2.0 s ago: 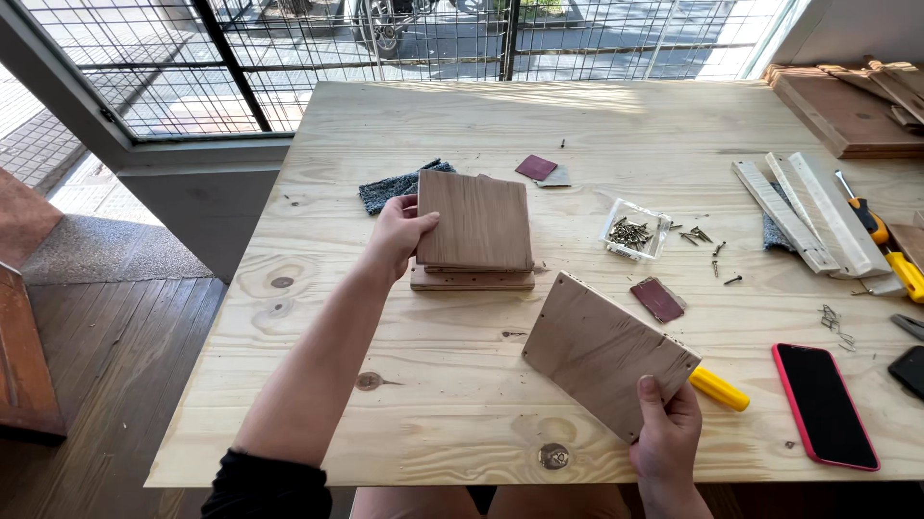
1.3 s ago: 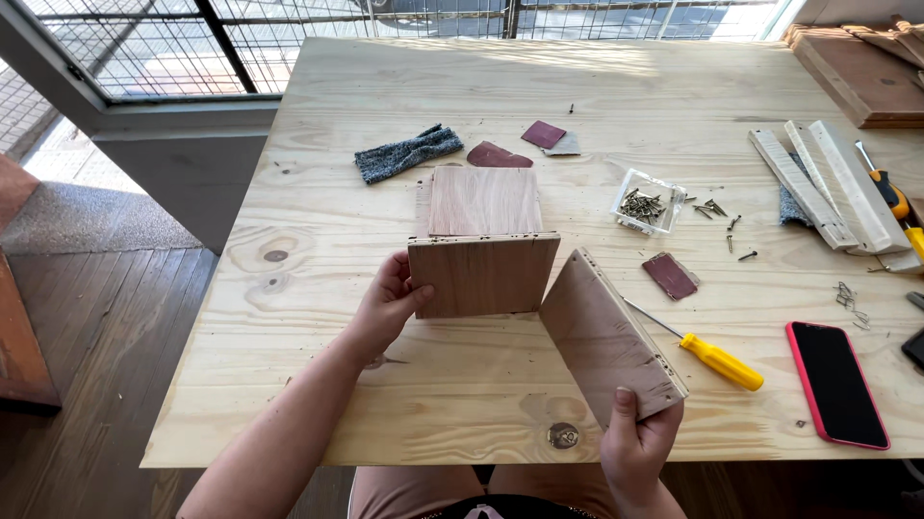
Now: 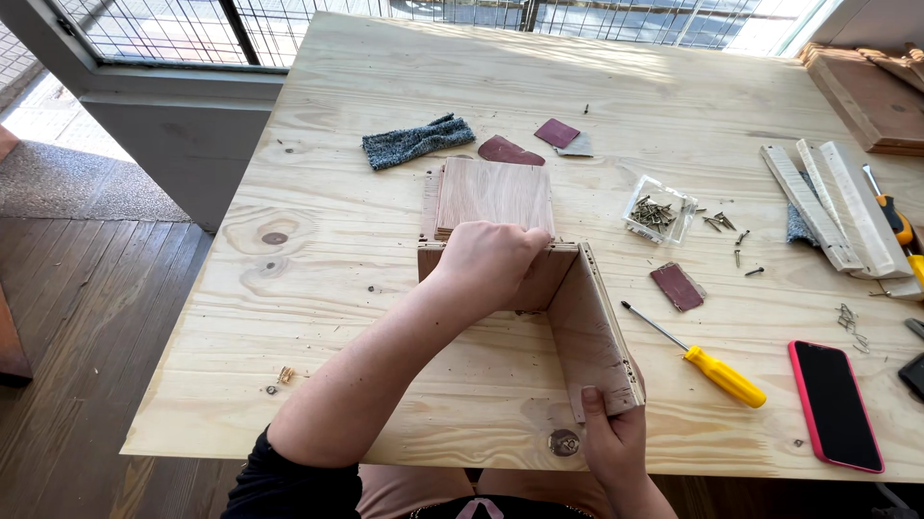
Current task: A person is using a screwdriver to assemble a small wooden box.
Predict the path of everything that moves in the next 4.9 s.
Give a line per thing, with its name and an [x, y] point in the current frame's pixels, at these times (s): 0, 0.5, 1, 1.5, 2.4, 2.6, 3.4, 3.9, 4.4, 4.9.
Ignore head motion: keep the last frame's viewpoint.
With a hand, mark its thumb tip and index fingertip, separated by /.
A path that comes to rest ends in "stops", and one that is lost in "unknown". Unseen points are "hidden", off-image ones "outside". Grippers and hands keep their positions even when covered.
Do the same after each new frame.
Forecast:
square plywood panel: [505, 278] [499, 274] [495, 274] [457, 270] [449, 263] [446, 265] [455, 263] stops
left hand: [508, 260]/[518, 262] [501, 256]/[523, 253] [554, 276]/[550, 237] [581, 266]/[582, 252] [592, 292]/[583, 247] stops
right hand: [592, 387]/[600, 352] [579, 393]/[605, 358] [572, 392]/[604, 356] [566, 393]/[600, 351] [658, 216]/[655, 212] [664, 214]/[657, 214] [591, 255]/[595, 254] [599, 255]/[602, 259] stops

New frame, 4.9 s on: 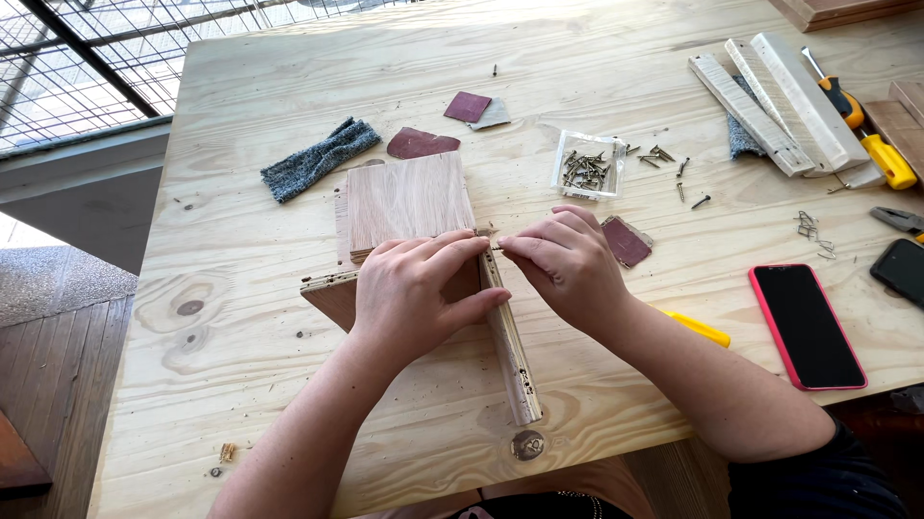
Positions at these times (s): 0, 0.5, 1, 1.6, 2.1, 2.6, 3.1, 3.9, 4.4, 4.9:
yellow-handled screwdriver: [690, 324] [690, 324] [690, 324] [682, 149] [607, 223] [586, 235] [571, 228] [572, 229] [579, 226] [579, 226]
left hand: [502, 296]/[485, 244] [503, 294]/[486, 243] [503, 291]/[481, 245] [501, 292]/[479, 246] [506, 290]/[483, 241] [505, 292]/[482, 242] [504, 292]/[479, 245] [506, 292]/[481, 246] [445, 260]/[479, 240] [438, 262]/[475, 237]
right hand: [507, 250]/[505, 247] [497, 245]/[498, 229] [655, 310]/[667, 282] [763, 173]/[747, 163] [669, 197]/[663, 218] [657, 205]/[643, 225] [676, 188]/[640, 199] [665, 200]/[643, 188] [674, 200]/[654, 187] [674, 203]/[652, 188]

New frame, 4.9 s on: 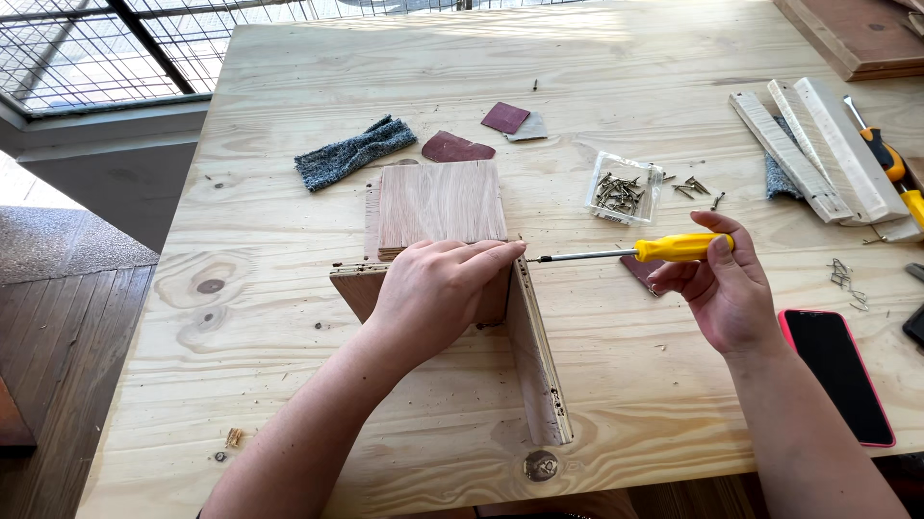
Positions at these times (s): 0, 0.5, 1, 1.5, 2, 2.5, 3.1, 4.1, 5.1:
right hand: [718, 237]/[695, 219] [727, 246]/[710, 221] [738, 239]/[700, 231] [723, 240]/[705, 226] [753, 232]/[700, 236] [720, 230]/[689, 216] [719, 253]/[711, 230] [718, 253]/[697, 243] [719, 247]/[690, 241]

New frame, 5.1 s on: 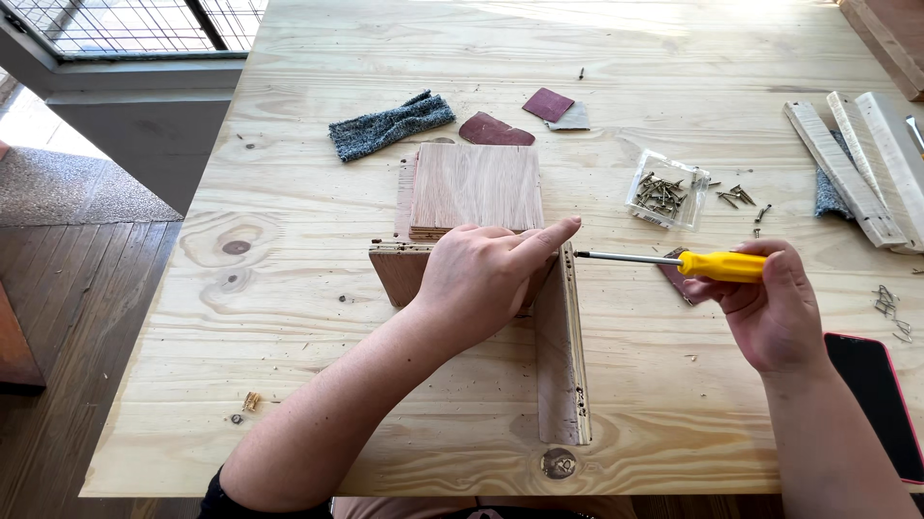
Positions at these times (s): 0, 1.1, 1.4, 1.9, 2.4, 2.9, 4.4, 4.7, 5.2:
yellow-handled screwdriver: [684, 264] [678, 260] [678, 263] [676, 262] [669, 263] [664, 266] [656, 274] [651, 299] [608, 289]
left hand: [524, 259]/[572, 221] [530, 254]/[568, 234] [530, 253]/[569, 238] stops
right hand: [776, 258]/[743, 249] [773, 259]/[750, 245] [787, 260]/[744, 246] [768, 261]/[747, 249] [759, 260]/[729, 248] [772, 256]/[735, 253] [693, 290]/[686, 264] [652, 340]/[646, 298] [666, 199]/[674, 200]

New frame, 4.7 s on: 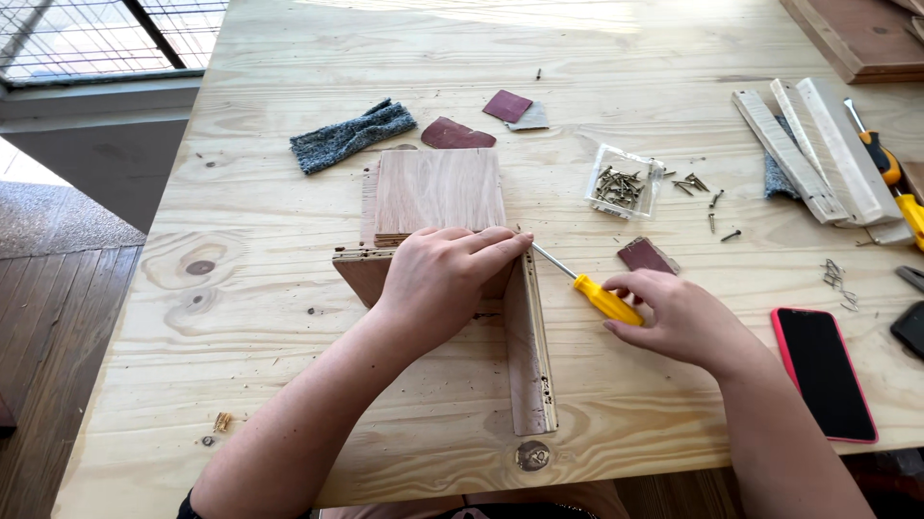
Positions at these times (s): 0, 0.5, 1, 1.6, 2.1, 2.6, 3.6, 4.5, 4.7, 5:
square plywood panel: [371, 275] [370, 276] [373, 275] [370, 276] [385, 260] [379, 265] [369, 268] [376, 259] stops
yellow-handled screwdriver: [583, 284] [544, 278] [544, 278] [544, 278] [544, 278] [544, 278] [628, 266] [648, 261] stops
left hand: [483, 259]/[521, 243] [481, 258]/[521, 237] [490, 252]/[514, 242] [491, 257]/[519, 244] [500, 257]/[520, 246] [501, 260]/[521, 245] [497, 251]/[523, 241] stops
right hand: [614, 325]/[606, 286] [623, 189]/[631, 190] [631, 185]/[634, 189] [542, 274]/[540, 271] [529, 288]/[533, 294] [548, 283]/[553, 252] [656, 287]/[642, 264] [647, 294]/[630, 268] stops

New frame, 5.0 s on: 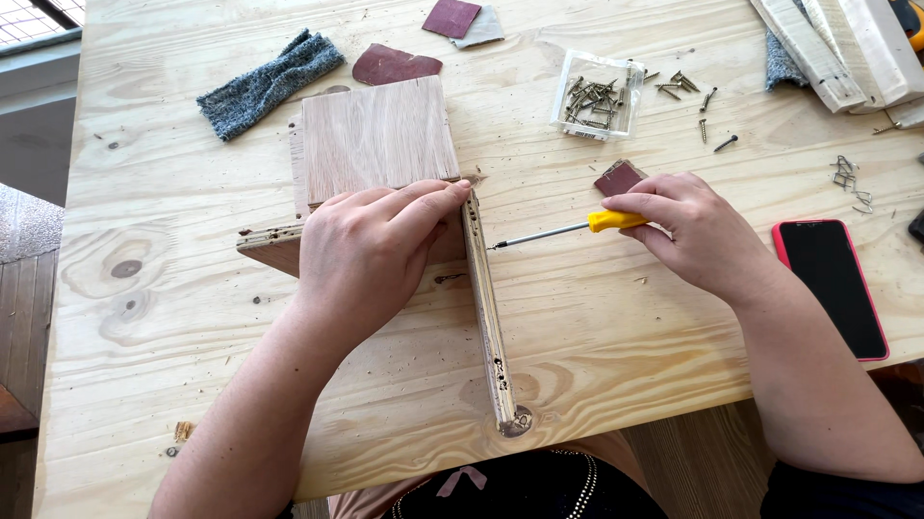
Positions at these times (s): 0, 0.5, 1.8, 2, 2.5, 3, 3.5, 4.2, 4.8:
yellow-handled screwdriver: [596, 221] [593, 231] [580, 224] [581, 227] [575, 226] [580, 222] [576, 220] [559, 212] [562, 216]
right hand: [626, 231]/[605, 204] [641, 246]/[632, 213] [633, 205]/[626, 196] [632, 216]/[625, 192] [631, 205]/[627, 201] [643, 193]/[645, 199] [646, 197]/[635, 185] [580, 224]/[568, 177] [491, 173]/[454, 204]

